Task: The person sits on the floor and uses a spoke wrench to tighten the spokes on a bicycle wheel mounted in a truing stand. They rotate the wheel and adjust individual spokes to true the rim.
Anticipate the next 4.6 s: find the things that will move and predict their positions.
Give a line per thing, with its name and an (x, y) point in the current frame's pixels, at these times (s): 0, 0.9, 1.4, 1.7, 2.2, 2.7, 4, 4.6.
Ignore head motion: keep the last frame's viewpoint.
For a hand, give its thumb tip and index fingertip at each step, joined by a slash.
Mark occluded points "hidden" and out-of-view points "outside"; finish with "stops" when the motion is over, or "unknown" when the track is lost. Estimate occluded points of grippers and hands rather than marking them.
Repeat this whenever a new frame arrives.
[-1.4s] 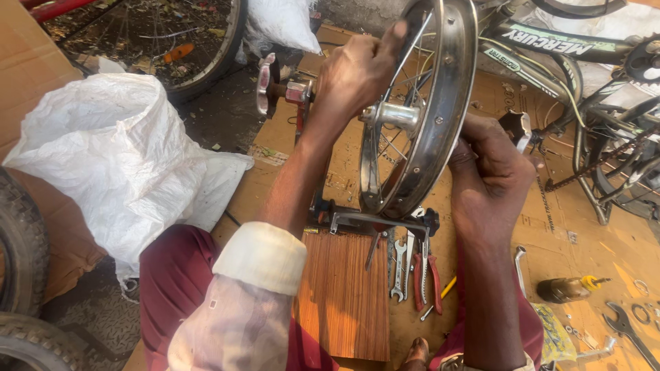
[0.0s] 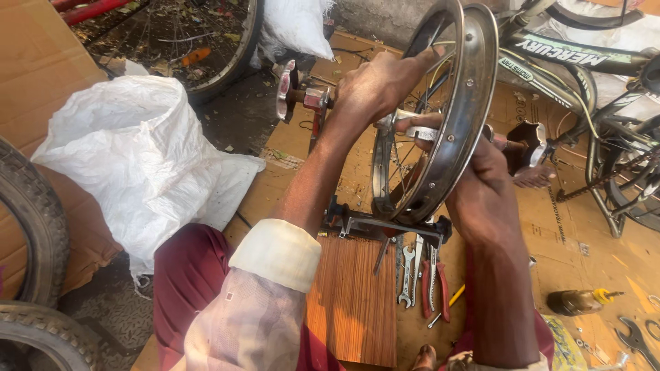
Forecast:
left hand: (437, 51)/(404, 78) (431, 54)/(413, 78) (431, 52)/(401, 83) (428, 53)/(400, 81) (432, 51)/(402, 82) (427, 56)/(419, 52) (418, 51)/(400, 84) (404, 56)/(399, 87)
right hand: (444, 132)/(420, 130) (410, 131)/(436, 100) (429, 147)/(416, 116) (412, 137)/(436, 94) (436, 133)/(446, 110) (469, 135)/(461, 131) (449, 143)/(471, 152) (453, 129)/(457, 115)

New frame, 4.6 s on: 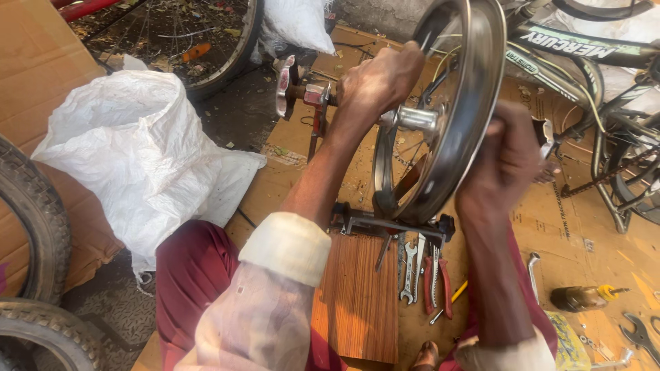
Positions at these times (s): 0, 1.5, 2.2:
left hand: (406, 50)/(401, 82) (424, 40)/(395, 99) (426, 33)/(400, 103)
right hand: (455, 124)/(460, 110) (468, 76)/(455, 56) (429, 108)/(470, 72)

